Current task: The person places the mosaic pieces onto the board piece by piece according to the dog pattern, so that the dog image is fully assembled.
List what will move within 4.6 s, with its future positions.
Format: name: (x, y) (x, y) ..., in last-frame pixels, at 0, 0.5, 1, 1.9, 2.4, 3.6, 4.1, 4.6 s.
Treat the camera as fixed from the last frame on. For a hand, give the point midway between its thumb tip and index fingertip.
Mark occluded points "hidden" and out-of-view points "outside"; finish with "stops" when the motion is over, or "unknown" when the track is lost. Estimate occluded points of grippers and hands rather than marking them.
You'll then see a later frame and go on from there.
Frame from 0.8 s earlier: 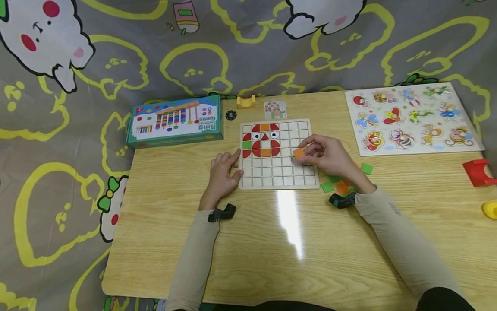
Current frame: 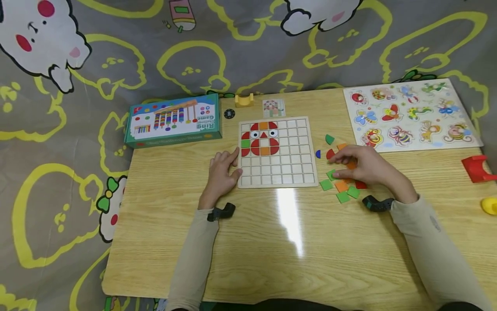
green square tile: (332, 175) (326, 165) (284, 152) (265, 160) stops
green square tile: (365, 166) (365, 166) (365, 166) (365, 166) (365, 166) (367, 163) (323, 154) (277, 161)
right hand: (339, 168) (334, 163) (292, 153) (274, 161) (290, 157) (378, 164) (331, 151) (285, 162)

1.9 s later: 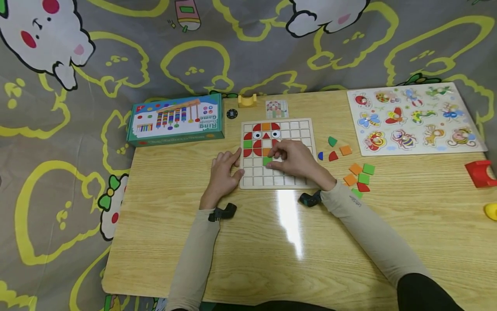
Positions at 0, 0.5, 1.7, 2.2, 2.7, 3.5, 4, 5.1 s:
green square tile: (369, 169) (369, 169) (370, 166) (326, 155) (279, 162) (267, 171) stops
right hand: (276, 163) (293, 158) (381, 167) (334, 153) (287, 163) (277, 172) (282, 171) (373, 178)

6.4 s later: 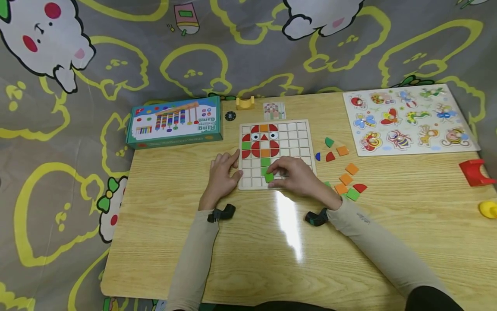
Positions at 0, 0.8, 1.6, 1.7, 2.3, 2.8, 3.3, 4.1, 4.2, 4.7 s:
orange square tile: (342, 150) (342, 150) (342, 150) (342, 151) (320, 146) (281, 159) (276, 161) stops
right hand: (276, 180) (278, 180) (350, 150) (350, 150) (325, 146) (288, 161) (284, 163) (308, 159) (323, 158) (362, 168)

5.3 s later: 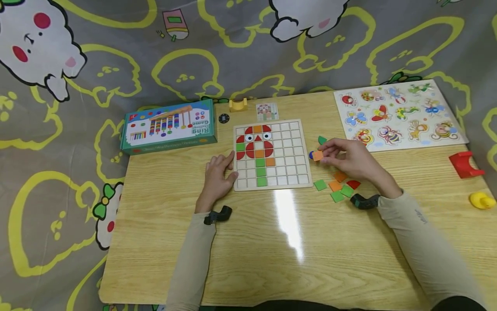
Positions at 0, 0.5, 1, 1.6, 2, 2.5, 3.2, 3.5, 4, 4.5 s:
orange square tile: (318, 155) (272, 170) stops
orange square tile: (340, 176) (340, 176) (340, 176) (340, 176) (340, 176) (338, 173) (291, 154) (281, 160) stops
right hand: (327, 157) (281, 170) (279, 171) (328, 164) (347, 174) (347, 174) (299, 155) (288, 161) stops

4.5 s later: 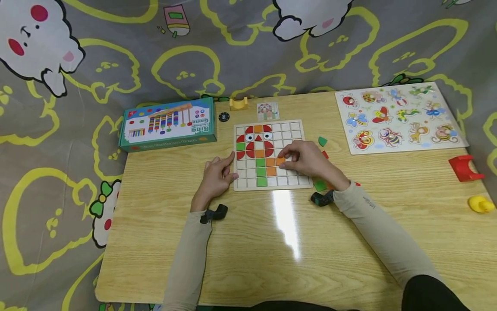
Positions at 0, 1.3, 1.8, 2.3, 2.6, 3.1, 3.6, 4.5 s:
orange square tile: hidden (335, 185) (315, 161) (286, 168) (281, 170) stops
right hand: (288, 162) (342, 185) (321, 160) (294, 170) (289, 172) (299, 169) (328, 187) (330, 182)

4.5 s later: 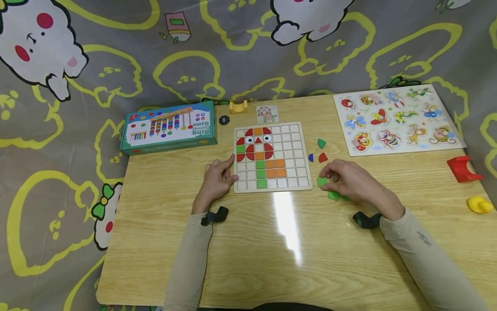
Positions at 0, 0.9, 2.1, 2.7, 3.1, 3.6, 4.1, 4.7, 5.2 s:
green square tile: (322, 181) (328, 169) (328, 169) (328, 169) (328, 169) (328, 169) (328, 169) (328, 169) (325, 161)
dark green quarter-circle tile: (322, 143) (322, 143) (318, 143) (301, 147) (291, 161) stops
green square tile: (334, 195) (331, 186) stops
right hand: (329, 183) (354, 185) (326, 145) (311, 147) (302, 161) (299, 164) (317, 155) (335, 170) (330, 159)

